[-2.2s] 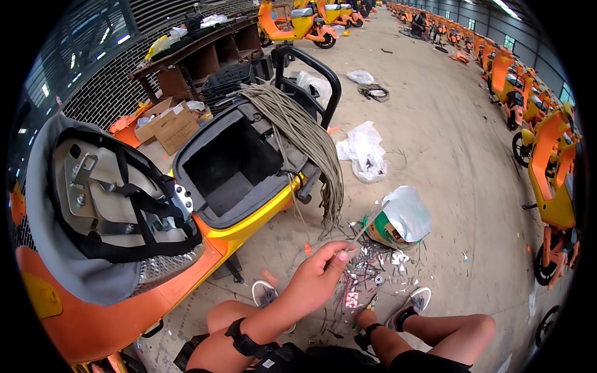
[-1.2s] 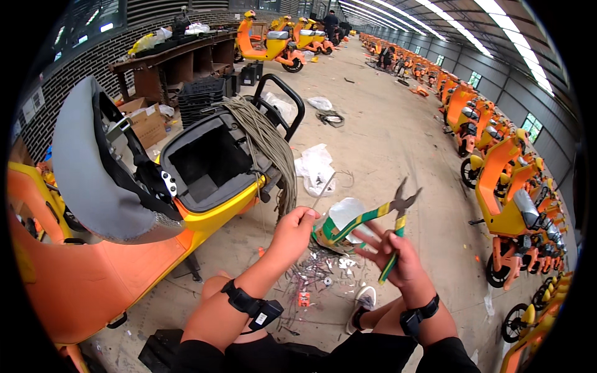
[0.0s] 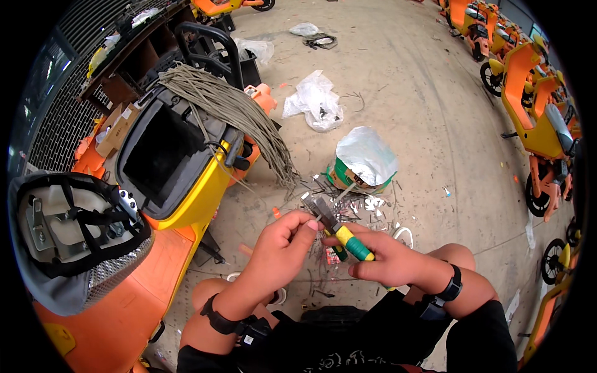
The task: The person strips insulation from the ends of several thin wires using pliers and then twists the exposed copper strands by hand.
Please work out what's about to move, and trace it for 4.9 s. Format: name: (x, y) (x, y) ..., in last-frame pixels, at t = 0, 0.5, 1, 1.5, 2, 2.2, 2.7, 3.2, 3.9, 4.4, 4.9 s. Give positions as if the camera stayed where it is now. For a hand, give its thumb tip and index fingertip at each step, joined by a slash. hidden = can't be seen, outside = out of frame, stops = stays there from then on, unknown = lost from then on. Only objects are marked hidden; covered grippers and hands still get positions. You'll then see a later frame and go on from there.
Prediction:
pliers with green and yellow handles: (343, 234) (346, 236) (347, 235) (349, 230) (348, 233) (350, 229) (353, 226) (351, 230) (355, 229) (355, 232) (358, 234)
left hand: (315, 223)/(320, 227) (316, 229)/(323, 232) (315, 230)/(322, 235) (312, 232)/(319, 236) (323, 227)/(319, 222) (323, 223)/(317, 219) (326, 220)/(321, 217) (329, 223)/(328, 227) (329, 223)/(327, 227) (329, 223)/(332, 234) (326, 223)/(336, 238)
right hand: (351, 271)/(326, 246) (353, 266)/(336, 255) (350, 265)/(345, 262) (349, 260)/(351, 257) (345, 260)/(350, 256) (345, 255)/(346, 254) (346, 250)/(346, 246) (344, 254)/(342, 243) (347, 251)/(346, 244) (345, 251)/(344, 238) (347, 251)/(347, 239)

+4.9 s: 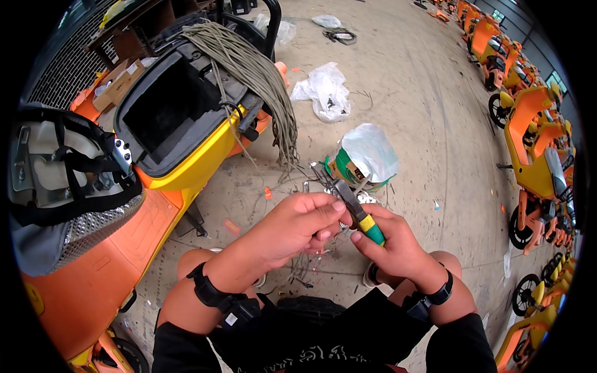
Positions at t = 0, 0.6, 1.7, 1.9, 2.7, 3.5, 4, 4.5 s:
pliers with green and yellow handles: (366, 223) (364, 204) (367, 210) (365, 212) (367, 215) (366, 214) (363, 219) (367, 223)
short gray insulated wire: (358, 190) (361, 174) (363, 180) (361, 183) (361, 181) (358, 181) (357, 187) (359, 190)
left hand: (342, 204)/(347, 222) (346, 189)/(340, 183) (348, 194)/(341, 189) (344, 195)/(341, 201) (348, 201)/(335, 200) (344, 198)/(338, 192) (341, 199)/(347, 221) (342, 200)/(349, 222)
right hand: (353, 238)/(353, 226) (355, 222)/(359, 223) (358, 228)/(357, 222) (354, 229)/(354, 221) (355, 232)/(354, 227) (354, 229)/(356, 227) (350, 237)/(351, 225) (357, 246)/(344, 224)

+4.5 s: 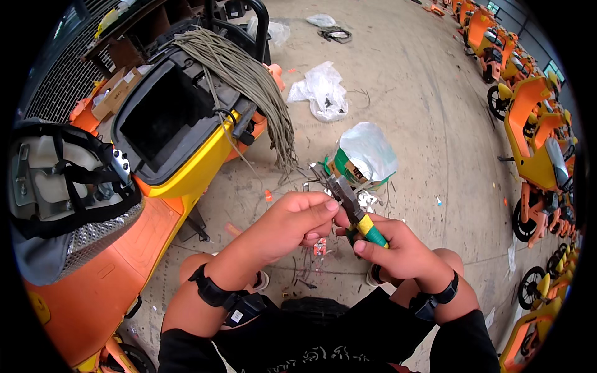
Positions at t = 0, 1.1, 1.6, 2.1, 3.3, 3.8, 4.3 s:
pliers with green and yellow handles: (363, 224) (365, 223) (366, 233) (365, 227) (368, 228) (373, 227) (371, 249)
short gray insulated wire: (354, 192) (351, 181) (351, 186) (351, 191) (349, 194) (340, 207) (331, 220)
left hand: (336, 202)/(344, 224) (331, 203)/(328, 194) (330, 200)/(326, 201) (330, 201)/(329, 203) (325, 202)/(324, 210) (327, 207)/(326, 221) (322, 210)/(323, 215)
right hand: (354, 248)/(341, 226) (355, 243)/(355, 243) (359, 253)/(351, 258) (354, 247)/(354, 239) (362, 252)/(357, 241) (362, 243)/(368, 234) (369, 268)/(357, 269)

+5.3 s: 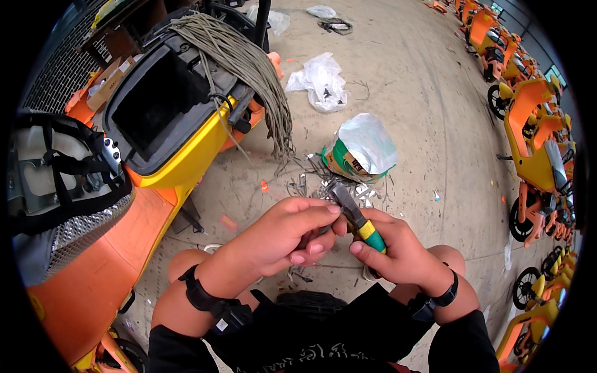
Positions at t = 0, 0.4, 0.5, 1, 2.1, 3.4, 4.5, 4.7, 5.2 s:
pliers with green and yellow handles: (366, 229) (364, 227) (363, 227) (361, 225) (350, 234) (355, 220) (365, 210) stops
short gray insulated wire: (326, 228) (339, 210) (342, 210) (342, 211) (333, 223) (339, 209) (357, 184) (360, 181) (340, 192)
left hand: (333, 205)/(343, 232) (338, 216)/(338, 223) (332, 218)/(331, 213) (336, 216)/(335, 216) (319, 232)/(317, 222) (328, 216)/(325, 209) (343, 204)/(334, 202) (341, 198)/(341, 205) (332, 189)/(339, 201)
right hand: (352, 249)/(350, 238) (356, 245)/(354, 234) (355, 245)/(354, 236) (354, 247)/(361, 239) (352, 256)/(360, 255) (354, 242)/(361, 238) (360, 233)/(365, 227) (359, 234)/(360, 227) (364, 237)/(362, 232)

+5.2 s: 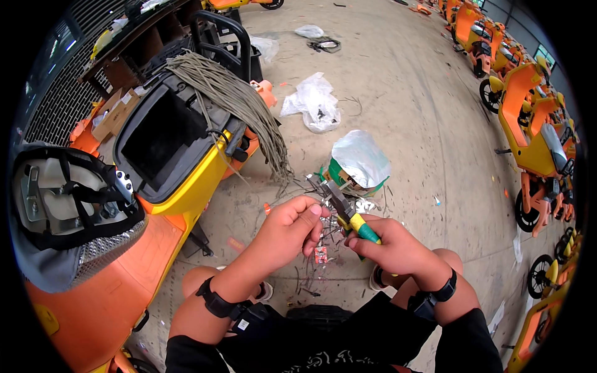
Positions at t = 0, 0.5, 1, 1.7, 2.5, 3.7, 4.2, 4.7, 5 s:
pliers with green and yellow handles: (354, 222) (356, 234) (352, 238) (351, 244) (345, 235) (329, 194) (331, 207) (337, 198) (346, 190)
short gray insulated wire: (326, 208) (325, 218) (317, 217) (313, 226) (310, 216) (305, 182) (301, 185) (291, 181) (307, 188)
left hand: (318, 206)/(326, 217) (315, 217)/(324, 224) (308, 218)/(318, 226) (332, 239)/(302, 233) (327, 224)/(299, 228) (319, 184)/(288, 187) (312, 201)/(283, 199) (315, 178)/(278, 189) (305, 186)/(290, 179)
right hand: (352, 246)/(351, 243) (352, 257)/(356, 254) (349, 260)/(351, 255) (350, 266)/(348, 261) (342, 254)/(345, 252) (324, 213)/(331, 225) (334, 227)/(341, 224) (329, 214)/(332, 226) (339, 206)/(334, 208)

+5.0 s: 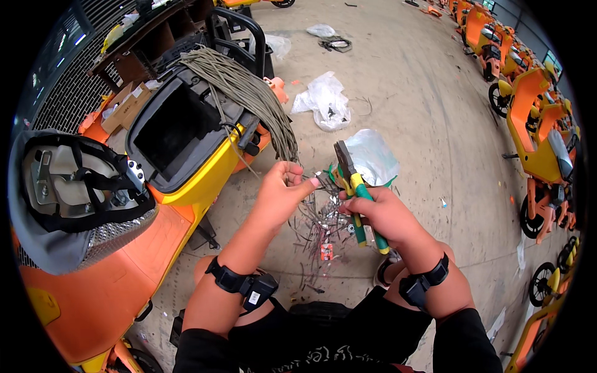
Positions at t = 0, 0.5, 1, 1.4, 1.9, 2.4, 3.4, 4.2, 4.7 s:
pliers with green and yellow handles: (355, 186) (363, 178) (374, 173) (366, 179) (345, 202) (343, 211) (343, 214) stops
short gray insulated wire: (317, 182) (336, 204) (342, 207) (320, 161) (319, 169) (336, 184) (318, 199) (322, 198) (325, 202)
left hand: (315, 180)/(301, 173) (329, 228)/(330, 177) (341, 223)/(344, 203) (313, 178)/(318, 186) (313, 184)/(318, 192) (316, 195)/(321, 203) (309, 198)/(319, 213) (317, 205)/(313, 202) (322, 198)/(325, 213)
right hand: (348, 201)/(343, 203) (346, 199)/(340, 193) (353, 193)/(354, 199) (355, 194)/(347, 194) (334, 226)/(335, 227) (333, 232)/(338, 228) (333, 231)/(341, 233) (337, 233)/(347, 234) (337, 230)/(347, 228)

